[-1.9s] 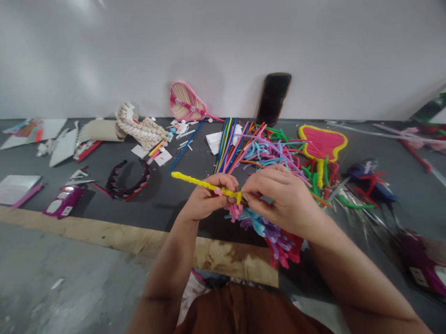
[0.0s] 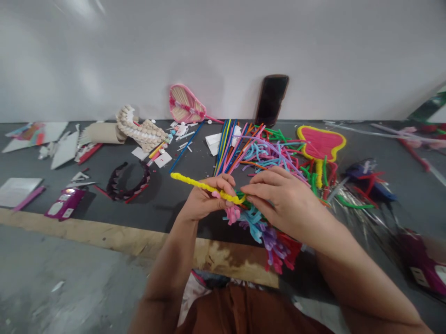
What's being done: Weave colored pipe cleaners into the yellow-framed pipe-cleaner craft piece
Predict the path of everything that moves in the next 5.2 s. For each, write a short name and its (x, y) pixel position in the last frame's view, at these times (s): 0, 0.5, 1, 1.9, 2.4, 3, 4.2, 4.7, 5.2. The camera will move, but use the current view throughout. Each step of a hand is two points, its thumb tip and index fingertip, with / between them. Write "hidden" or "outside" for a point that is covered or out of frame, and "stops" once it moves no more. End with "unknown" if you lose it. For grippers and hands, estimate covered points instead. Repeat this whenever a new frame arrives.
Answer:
yellow-framed woven pipe-cleaner craft: (256, 223) (257, 227) (256, 226) (254, 218) (242, 215) (238, 214) (240, 211) (244, 216) (259, 222)
left hand: (235, 206)/(229, 197) (233, 203)/(230, 196) (234, 203)/(231, 197) (227, 195)/(231, 176) (241, 193)/(232, 161) (239, 192)/(229, 157) (234, 184)/(234, 183) (240, 190)/(240, 190) (243, 197)/(247, 200)
right hand: (247, 194)/(240, 195) (245, 194)/(241, 200) (246, 194)/(241, 198) (250, 190)/(242, 191) (247, 185)/(245, 188) (241, 184)/(241, 186) (240, 182)/(240, 183) (252, 164)/(240, 161) (256, 161)/(256, 178)

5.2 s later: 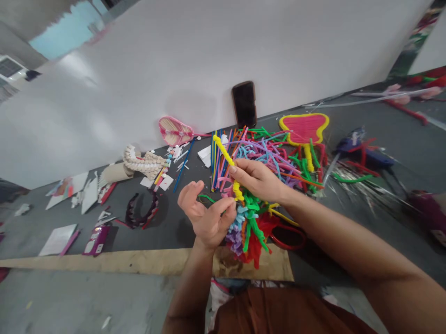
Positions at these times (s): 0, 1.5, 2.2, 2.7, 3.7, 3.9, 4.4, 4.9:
yellow-framed woven pipe-cleaner craft: (246, 221) (238, 241) (243, 247) (243, 249) (248, 250) (247, 250) (245, 250) (244, 247)
left hand: (230, 201)/(234, 203) (232, 259)/(229, 259) (234, 264)/(237, 260) (236, 265)/(241, 266) (237, 265)/(242, 269) stops
right hand: (227, 169)/(237, 182) (241, 264)/(239, 263) (248, 270)/(243, 266) (240, 275)/(243, 274) (247, 274)/(245, 277) (247, 277)/(244, 279) (245, 274)/(247, 274) (247, 262)/(249, 268)

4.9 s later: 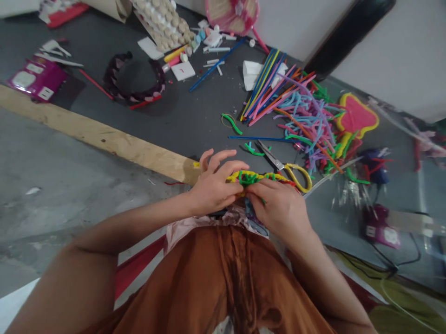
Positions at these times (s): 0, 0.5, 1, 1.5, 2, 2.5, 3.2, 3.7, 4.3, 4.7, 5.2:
yellow-framed woven pipe-cleaner craft: (251, 179) (253, 181) (253, 181) (251, 182) (257, 183) (261, 182) (261, 190) (262, 199) (266, 200) (263, 196) (259, 197)
left hand: (238, 192)/(238, 194) (236, 188)/(237, 192) (235, 187)/(237, 191) (234, 190)/(235, 191) (235, 190)/(240, 193) (240, 183)/(239, 179) (263, 152)/(253, 134) (274, 161)/(264, 156) (284, 171)/(271, 165) (286, 172)/(273, 166) (271, 174)/(260, 157)
right hand: (250, 190)/(247, 195) (247, 197)/(245, 193) (246, 198)/(244, 193) (251, 197)/(244, 191) (245, 212)/(253, 192) (265, 200)/(260, 190) (287, 187)/(269, 168) (275, 176)/(269, 182) (275, 175)/(267, 179) (276, 184)/(277, 148) (280, 165)/(275, 159)

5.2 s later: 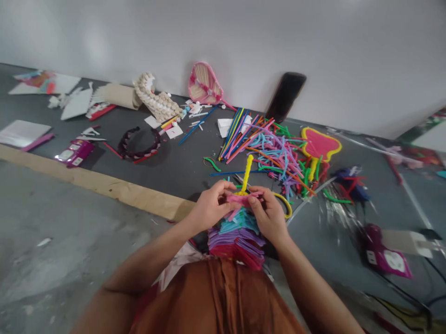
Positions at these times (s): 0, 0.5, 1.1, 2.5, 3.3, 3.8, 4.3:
yellow-framed woven pipe-cleaner craft: (237, 229) (234, 231) (216, 231) (222, 227) (226, 220) (222, 228) (228, 165)
scissors with red and yellow handles: (281, 203) (281, 203) (259, 199) (248, 211) (265, 209) (265, 195) (274, 206)
left hand: (243, 206)/(236, 192) (242, 201)/(238, 192) (205, 197)/(198, 193) (215, 193)/(207, 189) (210, 196)/(207, 182) (211, 199)/(208, 186) (218, 201)/(209, 193)
right hand: (251, 197)/(248, 191) (251, 192)/(243, 190) (265, 209)/(262, 197) (254, 216)/(246, 203) (266, 211)/(262, 198) (269, 202)/(260, 196) (287, 165)/(281, 168)

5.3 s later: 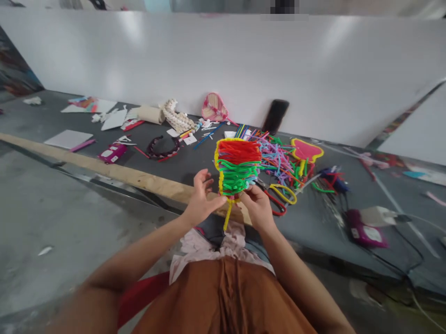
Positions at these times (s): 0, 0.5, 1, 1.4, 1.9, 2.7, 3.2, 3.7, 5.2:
yellow-framed woven pipe-cleaner craft: (238, 169) (243, 168) (248, 167) (233, 169) (230, 169) (230, 186) (231, 185) (226, 183) (225, 175)

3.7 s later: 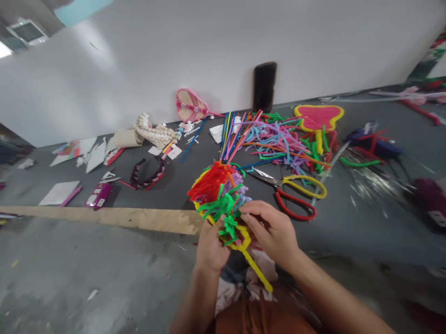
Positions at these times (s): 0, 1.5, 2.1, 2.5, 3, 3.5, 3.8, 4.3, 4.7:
yellow-framed woven pipe-cleaner craft: (222, 202) (218, 190) (225, 183) (227, 182) (228, 184) (253, 174) (255, 176) (218, 180) (220, 181)
left hand: (227, 213)/(227, 209) (223, 200)/(220, 194) (235, 214)/(210, 189) (226, 215)/(229, 203) (232, 209)/(234, 214) (246, 208)/(245, 197) (247, 214)/(243, 202) (235, 213)/(221, 199) (237, 211)/(225, 200)
right hand: (244, 214)/(238, 214) (241, 216)/(239, 216) (242, 212)/(242, 210) (245, 210)/(244, 209) (244, 212)/(243, 212) (247, 210)/(246, 205) (244, 212)/(245, 206) (238, 215)/(239, 208) (246, 207)/(246, 215)

